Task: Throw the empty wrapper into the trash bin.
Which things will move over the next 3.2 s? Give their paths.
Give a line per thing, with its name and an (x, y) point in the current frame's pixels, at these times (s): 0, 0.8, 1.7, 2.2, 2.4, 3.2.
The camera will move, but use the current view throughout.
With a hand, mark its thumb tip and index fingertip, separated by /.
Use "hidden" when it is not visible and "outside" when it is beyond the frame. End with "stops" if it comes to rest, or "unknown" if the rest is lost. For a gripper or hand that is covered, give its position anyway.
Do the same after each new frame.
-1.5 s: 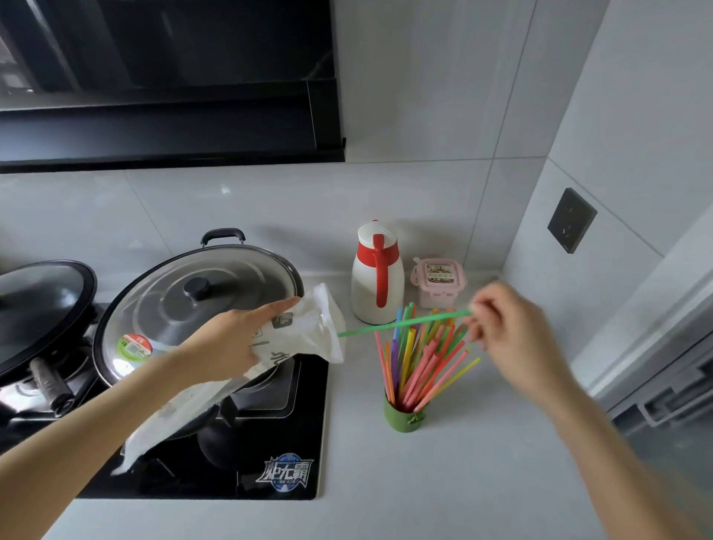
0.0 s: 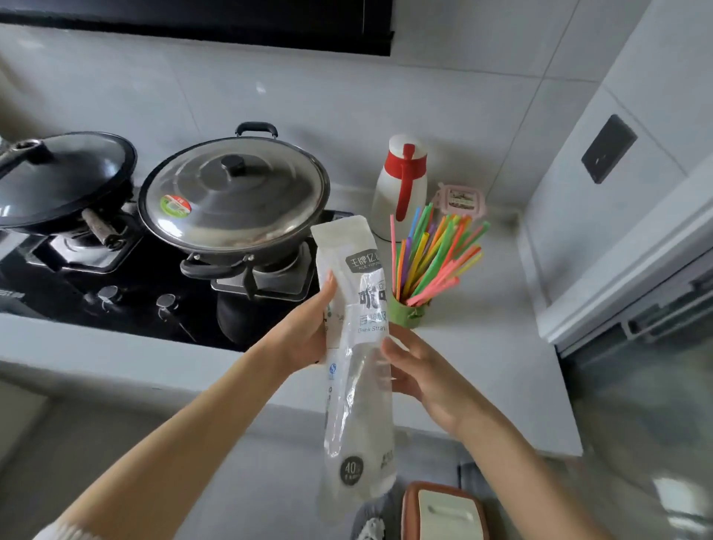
white plastic straw wrapper: (359, 356) outside outside outside (471, 528) (446, 502)
cream trash bin lid: (449, 518) (449, 518) (449, 518) (449, 518) (449, 518) outside
left hand: (336, 272)/(375, 288) outside outside/(439, 538) outside/(429, 536) (425, 516)/(428, 503) (425, 521)/(426, 516)
right hand: (376, 343)/(370, 321) outside outside outside/(464, 535) (495, 517)/(489, 515) (471, 496)/(459, 497)

